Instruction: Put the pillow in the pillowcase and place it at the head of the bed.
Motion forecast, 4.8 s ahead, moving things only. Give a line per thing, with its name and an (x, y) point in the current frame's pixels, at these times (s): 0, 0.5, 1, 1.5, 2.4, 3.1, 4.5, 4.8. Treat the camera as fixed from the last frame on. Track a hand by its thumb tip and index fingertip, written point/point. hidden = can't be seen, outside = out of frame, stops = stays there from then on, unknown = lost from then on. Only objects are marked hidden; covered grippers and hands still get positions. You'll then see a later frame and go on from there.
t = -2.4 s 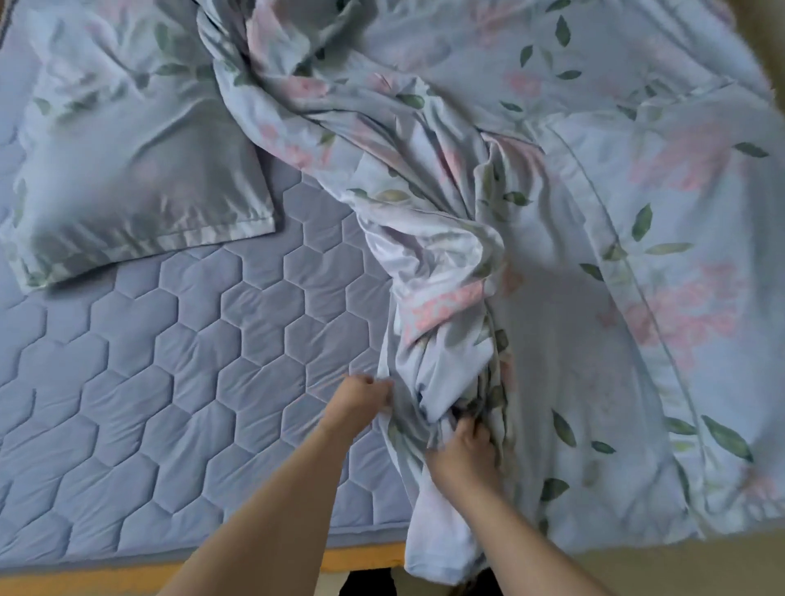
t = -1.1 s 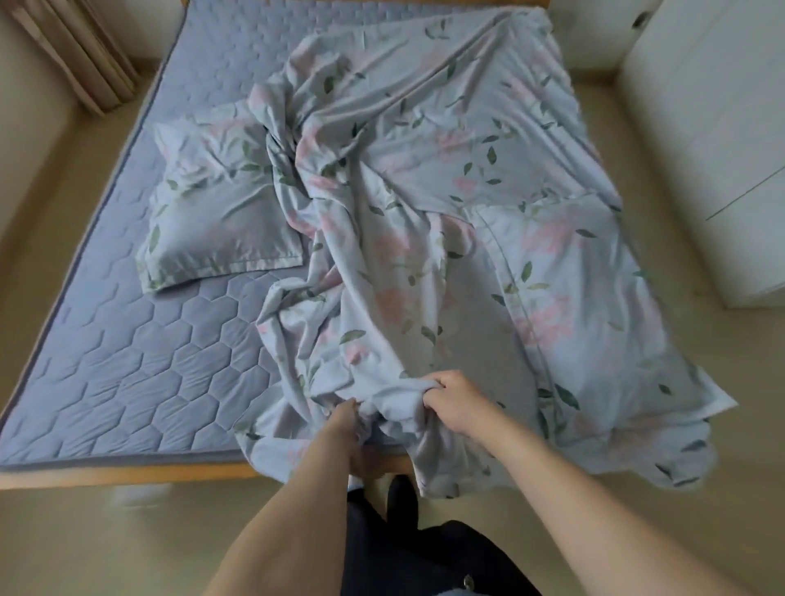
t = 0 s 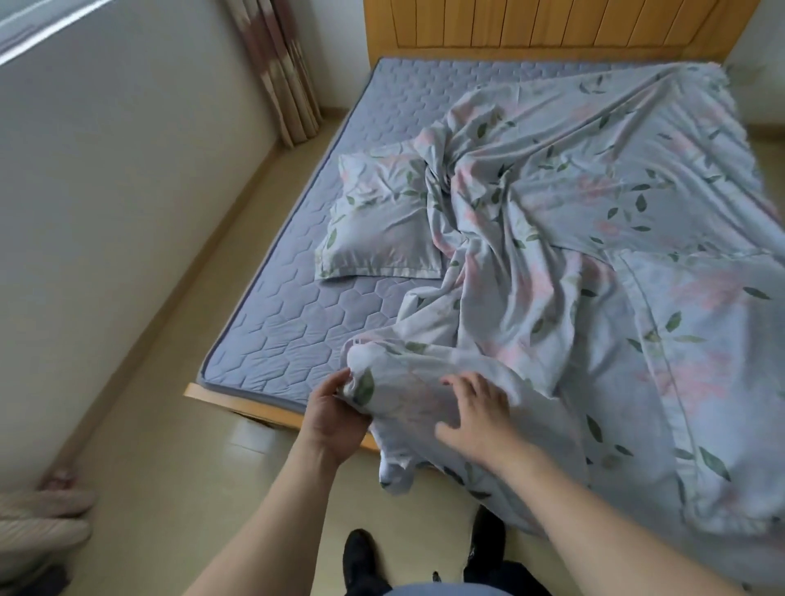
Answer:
floral bed sheet: (546, 252) (490, 273) (444, 278) (365, 294) (242, 280) (109, 256) (216, 266) (543, 293)
left hand: (364, 371)/(383, 367) (278, 363)/(308, 363) (215, 410)/(234, 383) (158, 399)/(169, 396) (34, 374)/(60, 368) outside (50, 329)/(63, 339) (73, 259)/(87, 268)
right hand: (434, 422)/(444, 378) (384, 463)/(386, 464) (251, 447)/(266, 414) (218, 397)/(207, 417) (98, 384)/(111, 388) (19, 340)/(16, 354) (77, 368)/(99, 373) (87, 295)/(88, 302)

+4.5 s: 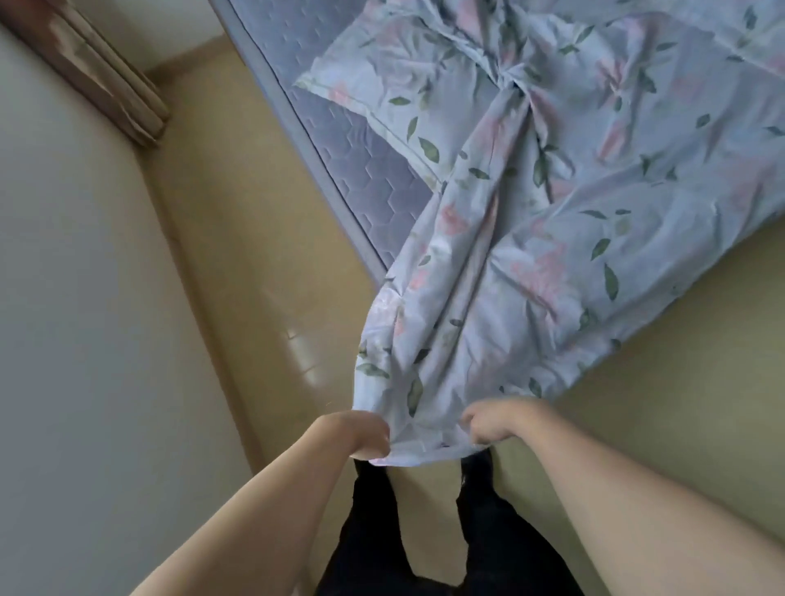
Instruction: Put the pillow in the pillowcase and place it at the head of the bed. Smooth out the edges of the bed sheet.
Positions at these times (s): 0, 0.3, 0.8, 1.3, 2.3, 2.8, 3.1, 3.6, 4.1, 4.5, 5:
floral bed sheet: (589, 160) (586, 94) stops
pillow in floral pillowcase: (411, 92) (411, 92) (411, 92) (411, 92) (393, 72) outside outside outside (597, 97) (602, 111) (597, 115)
left hand: (374, 442)/(378, 444) (300, 348)/(308, 350) (230, 205)/(237, 216) (266, 68)/(261, 60) (370, 85)/(366, 79) outside outside outside (553, 105)/(546, 118) (538, 138)/(531, 136) (537, 140)/(534, 134)
right hand: (476, 435)/(474, 426) (387, 361)/(385, 372) (291, 222)/(304, 205) (351, 76)/(369, 74) (416, 90)/(417, 96) outside outside outside (578, 129)/(588, 139) (554, 163)/(570, 159) (556, 161)/(571, 159)

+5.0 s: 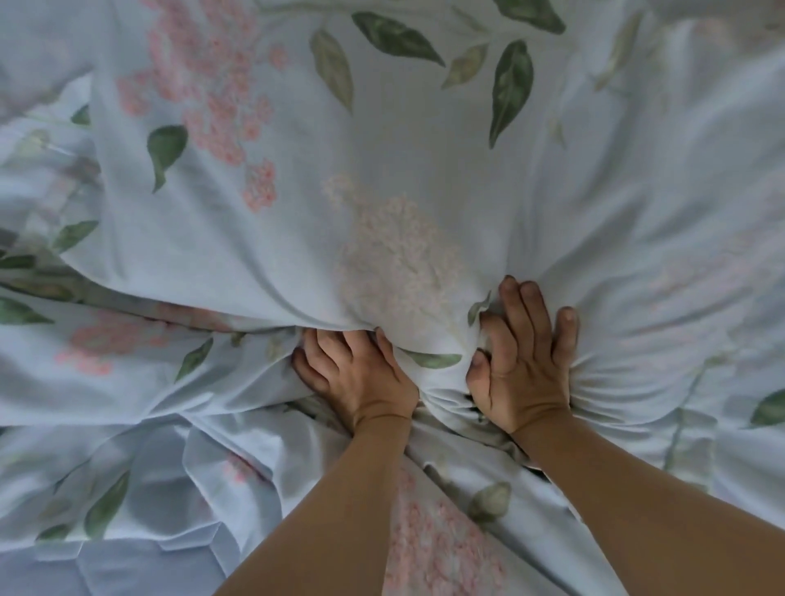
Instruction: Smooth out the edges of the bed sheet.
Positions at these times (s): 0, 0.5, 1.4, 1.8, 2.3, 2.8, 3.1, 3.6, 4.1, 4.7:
floral bed sheet: (184, 375) (184, 375) outside hidden hidden hidden hidden hidden hidden hidden
left hand: (374, 332)/(347, 322) (384, 343)/(360, 324) outside unknown
right hand: (476, 347)/(487, 306) (471, 443)/(480, 379) outside unknown

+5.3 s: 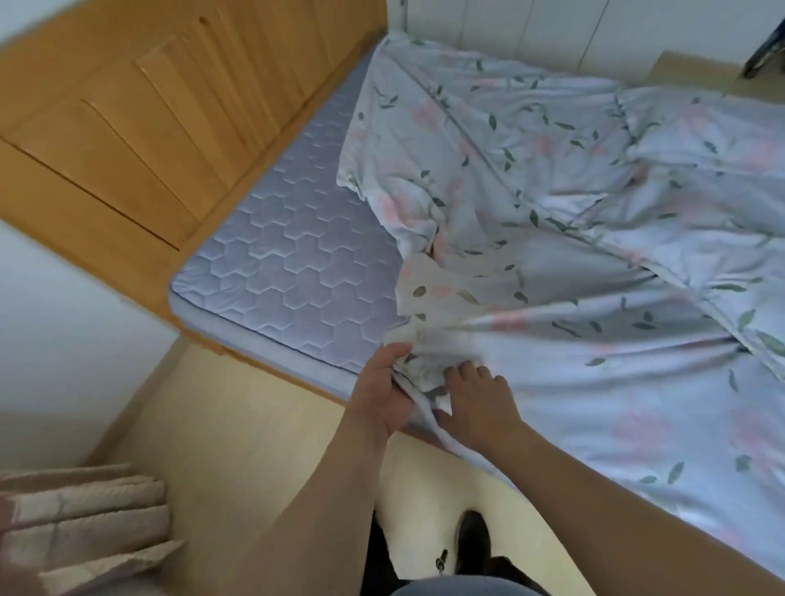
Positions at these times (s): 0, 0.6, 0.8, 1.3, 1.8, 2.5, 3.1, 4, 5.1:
floral bed sheet: (564, 270) (538, 247) (521, 225) (423, 189) (393, 195) (315, 148) (310, 153) (237, 120) (145, 119)
left hand: (417, 343)/(418, 333) (337, 256)/(357, 262) (259, 243)/(274, 240) (203, 256)/(212, 240) (205, 223)/(230, 242) (138, 290)/(159, 279) (210, 305)/(232, 265) (54, 200)/(69, 202) outside
right hand: (434, 421)/(453, 391) (476, 408)/(479, 424) (465, 374)/(467, 383) (309, 298)/(315, 297) (248, 318)/(284, 311) (191, 293)/(194, 304) (178, 244)/(174, 244) (93, 222)/(112, 230) (81, 234)/(114, 229)

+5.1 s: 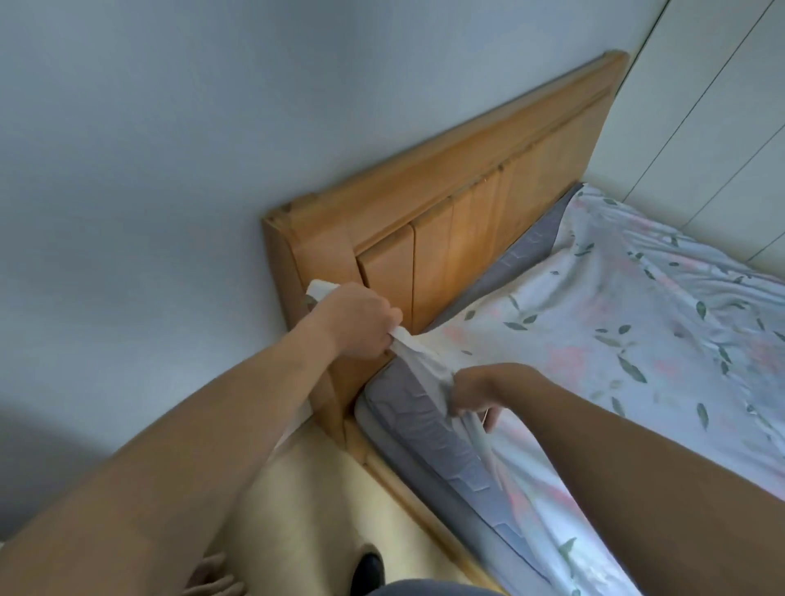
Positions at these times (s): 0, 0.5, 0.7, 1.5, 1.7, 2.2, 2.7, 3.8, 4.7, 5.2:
floral bed sheet: (638, 356) (583, 360) (537, 355) (558, 367) (574, 369) (526, 382) (486, 386) (486, 385) (534, 357) (536, 349)
left hand: (392, 325)/(377, 325) (319, 398)/(324, 392) (307, 417)/(311, 412) (381, 413)/(379, 411) (404, 392)/(402, 386) (413, 372)/(405, 371) (407, 376)/(401, 378) (389, 375)/(392, 366) (469, 322)/(470, 317) (454, 312)/(450, 308)
right hand: (451, 413)/(458, 400) (410, 479)/(420, 469) (390, 501)/(395, 489) (452, 435)/(446, 427) (470, 422)/(467, 411) (448, 379)/(454, 365) (432, 357)/(429, 349) (432, 353)/(439, 336) (475, 350)/(486, 336) (503, 327)/(513, 315)

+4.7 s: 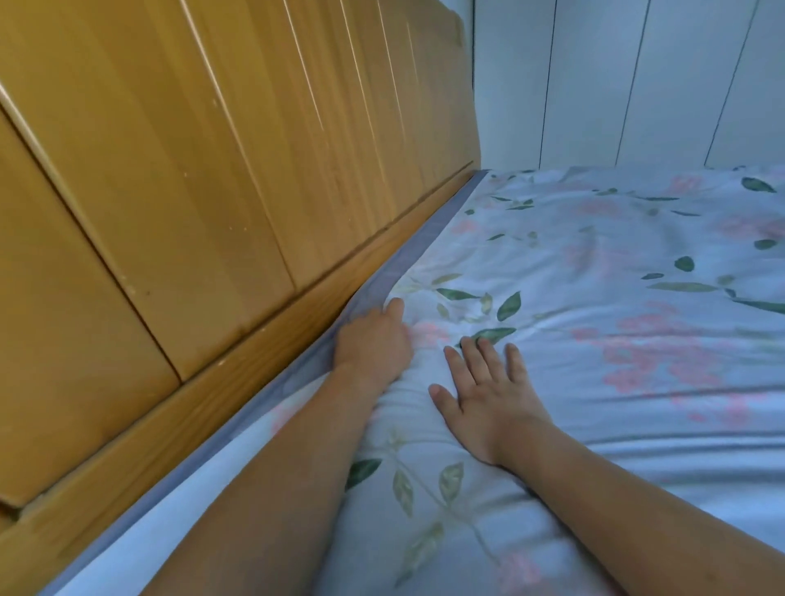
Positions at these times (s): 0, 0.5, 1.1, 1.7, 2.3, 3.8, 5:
floral bed sheet: (589, 332) (580, 313) (592, 310) (593, 310) (570, 310) outside hidden
left hand: (396, 324)/(394, 317) (350, 315)/(345, 317) (418, 275)/(425, 264) (409, 272)/(409, 258) (442, 280)/(437, 265) (286, 474)/(277, 423) outside
right hand: (436, 381)/(449, 339) (476, 294)/(485, 266) (483, 327)/(488, 297) (490, 311)/(496, 283) (492, 310)/(500, 281) outside unknown

